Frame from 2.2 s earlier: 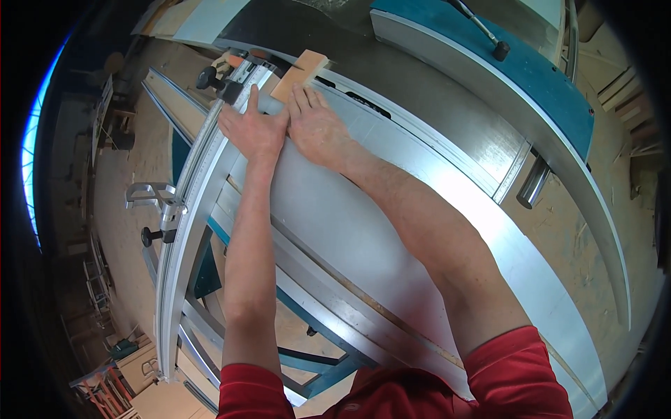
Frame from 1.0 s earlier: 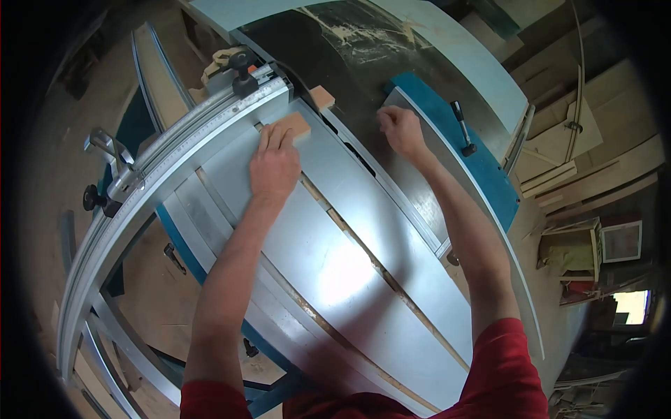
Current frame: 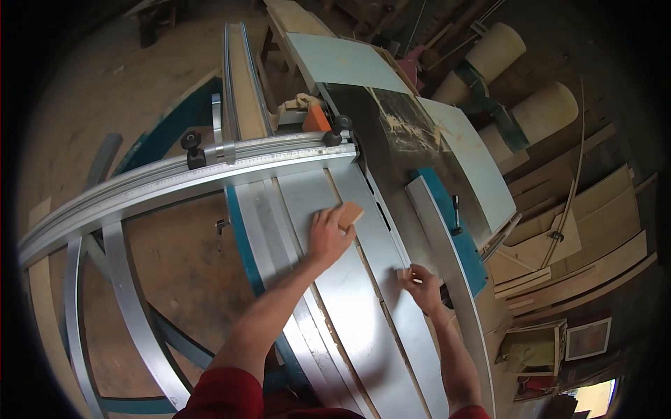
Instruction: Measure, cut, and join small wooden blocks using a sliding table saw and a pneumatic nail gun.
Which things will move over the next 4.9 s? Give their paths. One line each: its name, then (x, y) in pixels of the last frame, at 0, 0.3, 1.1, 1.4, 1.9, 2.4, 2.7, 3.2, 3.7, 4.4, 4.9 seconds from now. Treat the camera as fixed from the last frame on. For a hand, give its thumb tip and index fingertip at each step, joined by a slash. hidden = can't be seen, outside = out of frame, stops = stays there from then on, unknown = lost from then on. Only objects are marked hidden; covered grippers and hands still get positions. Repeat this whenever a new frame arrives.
larger square plywood block: (349, 216) (350, 339) outside outside outside outside hidden hidden hidden hidden hidden
smaller plywood block: (405, 275) (347, 373) outside outside outside outside hidden hidden hidden hidden hidden
sliding saw table with crosscut fence: (338, 288) outside stops
left hand: (348, 225)/(342, 207) (330, 346)/(340, 343) outside outside outside outside unknown
right hand: (402, 281)/(406, 270) (341, 373)/(353, 354) outside/(305, 414) (309, 409)/(308, 395) (305, 407)/(308, 398) outside unknown

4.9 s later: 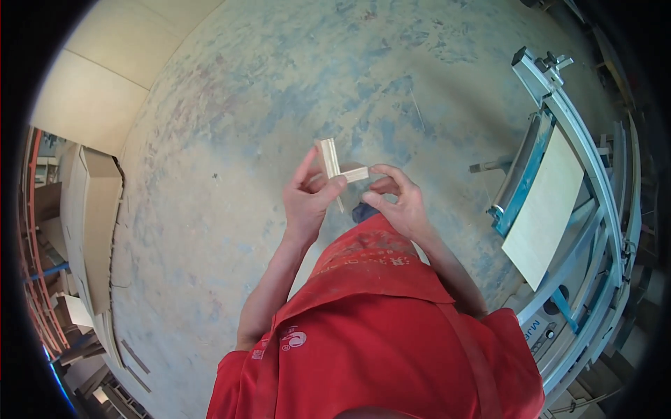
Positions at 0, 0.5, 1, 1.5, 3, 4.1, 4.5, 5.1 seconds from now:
larger square plywood block: (329, 158) (370, 57) (395, 62) (404, 40) outside outside outside outside
smaller plywood block: (354, 174) hidden hidden hidden outside outside outside outside
left hand: (343, 177)/(322, 149) (357, 86)/(350, 49) (374, 86)/(390, 52) (383, 56)/(399, 36) outside outside outside outside
right hand: (366, 190)/(371, 165) (355, 84)/(369, 68) (377, 78)/(383, 84) (385, 50)/(384, 60) outside outside outside outside

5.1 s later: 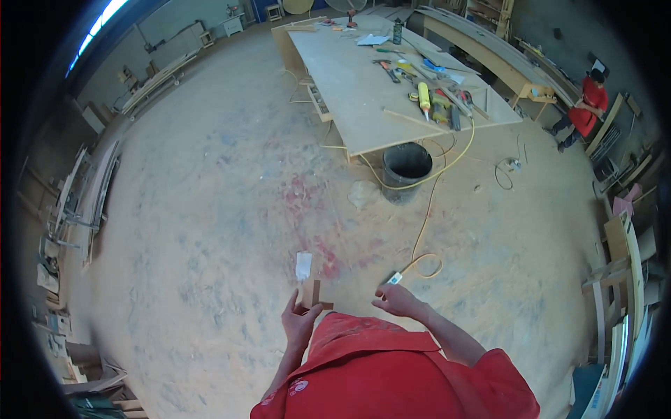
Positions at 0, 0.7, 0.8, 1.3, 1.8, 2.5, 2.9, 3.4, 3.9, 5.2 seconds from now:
larger square plywood block: (309, 292) (327, 146) (332, 140) (363, 113) (367, 116) (366, 115) (362, 117) (369, 111) (372, 100) (372, 100)
smaller plywood block: (324, 306) (330, 160) (335, 153) (357, 123) hidden hidden hidden hidden (366, 104) hidden
olive-green pneumatic nail gun: (443, 110) (443, 110) (443, 110) (443, 110) (443, 110) (443, 110) (443, 110) (441, 114) (422, 102) (338, 61)
yellow air hose: (446, 168) (446, 168) (446, 168) (446, 168) (446, 168) (446, 168) (446, 168) (446, 168) (446, 168) (368, 137)
long narrow wooden strip: (435, 84) (435, 84) (435, 84) (439, 79) (435, 68) (434, 70) (436, 64) (435, 72) stops
left hand: (321, 306)/(298, 290) (328, 163)/(321, 150) (333, 157)/(327, 144) (362, 131)/(352, 119) (363, 132)/(357, 121) (363, 130)/(357, 121) (360, 133)/(353, 123) (365, 125)/(360, 114) (401, 116)/(403, 121) (346, 64)/(345, 68)
right hand: (374, 302)/(379, 296) (402, 223)/(407, 228) (412, 205)/(418, 209) (475, 120)/(478, 124) (469, 106)/(470, 114) (462, 111)/(461, 114) (452, 100)/(452, 106) (431, 123)/(438, 130) (418, 116)/(424, 125) (356, 108)/(361, 117)

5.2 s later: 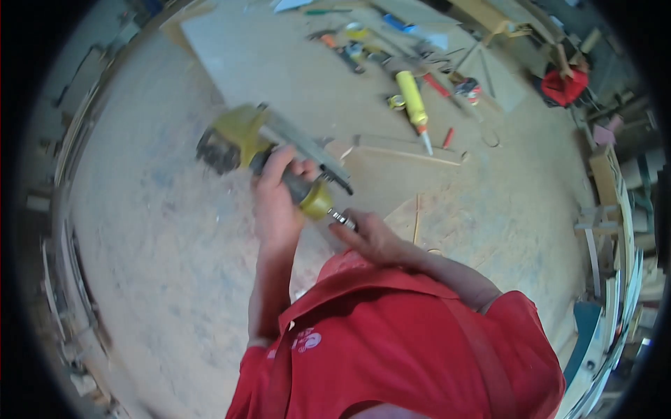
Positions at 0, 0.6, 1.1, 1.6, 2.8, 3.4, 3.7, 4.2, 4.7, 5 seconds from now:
larger square plywood block: (338, 150) (338, 150) (338, 150) (334, 156) (314, 163) (311, 145) (312, 138) (319, 140) stops
smaller plywood block: hidden hidden hidden hidden (316, 184) (324, 160) (324, 161) hidden hidden hidden
olive-green pneumatic nail gun: (267, 157) (325, 124) (348, 160) (385, 174) (371, 183) stops
yellow air hose: (351, 226) (357, 211) (392, 224) stops
left hand: (285, 148)/(286, 155) (336, 128)/(336, 135) (364, 167)/(367, 170) (337, 168)/(329, 149) (297, 157)/(310, 157) (311, 145)/(311, 150) (312, 133)/(311, 140) (317, 140)/(316, 147) (315, 144)/(318, 144) (309, 154)/(319, 135)
right hand: (334, 228)/(342, 229) (340, 208)/(351, 225) (375, 188)/(380, 174) (399, 200)/(402, 177) (310, 187)/(322, 176) (319, 162)/(323, 157) (324, 165)/(327, 160) (322, 155)/(328, 156) (326, 148)/(330, 151) (326, 149)/(332, 151)

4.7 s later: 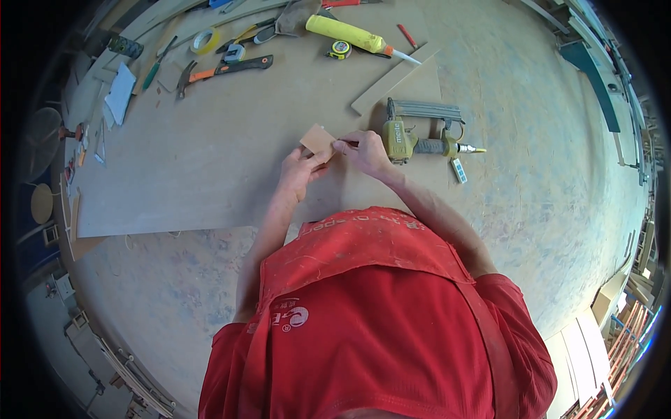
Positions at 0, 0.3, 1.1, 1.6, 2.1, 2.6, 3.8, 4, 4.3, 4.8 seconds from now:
left hand: (324, 151)/(318, 146) (329, 164)/(315, 140) (327, 159)/(323, 144) (329, 160)/(325, 148) (336, 158)/(330, 141) (334, 161)/(326, 138) (329, 147)/(301, 131) (326, 147)/(299, 133) (327, 147)/(300, 130) (329, 144)/(306, 130)
right hand: (338, 144)/(340, 141) (338, 143)/(341, 139) (344, 148)/(346, 144) (338, 149)/(348, 148) (342, 143)/(348, 146) (339, 141)/(345, 143) (345, 153)/(348, 140) (384, 133)/(386, 116) (418, 154)/(415, 126) (407, 140)/(406, 126)

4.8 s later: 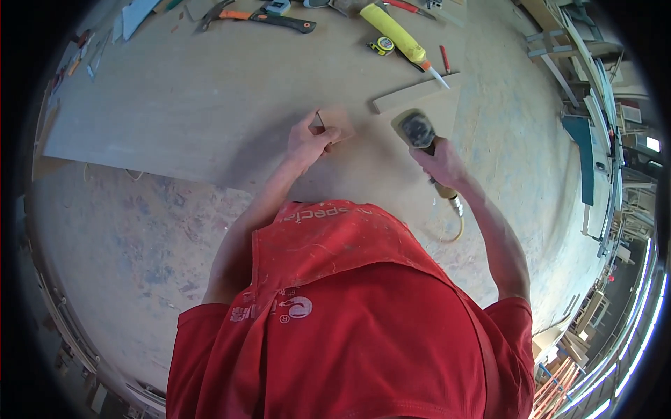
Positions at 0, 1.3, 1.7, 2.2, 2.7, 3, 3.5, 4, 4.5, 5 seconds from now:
olive-green pneumatic nail gun: (425, 145) (388, 142) (395, 139) (481, 121) (462, 117) (521, 130) (536, 165) (504, 165) (476, 173) (493, 176)
yellow air hose: (456, 234) (456, 234) (456, 234) (456, 234) (392, 206) (409, 174) (359, 161) (364, 173) (369, 206) (430, 255)
left hand: (339, 130)/(317, 108) (338, 132)/(319, 108) (339, 127)/(328, 108) (366, 140)/(364, 106) (407, 194)/(435, 183) (404, 198)/(411, 187) (364, 111)/(368, 111) (356, 130)/(363, 118) (367, 164)/(374, 163) (318, 136)/(314, 116)
right hand: (416, 152)/(418, 139) (379, 147)/(390, 154) (378, 141)/(388, 151) (466, 109)/(457, 104) (486, 111)/(471, 107) (540, 136)/(529, 125) (554, 175)/(546, 160) (508, 158)/(501, 151) (478, 159)/(469, 156) (490, 159)/(483, 159)

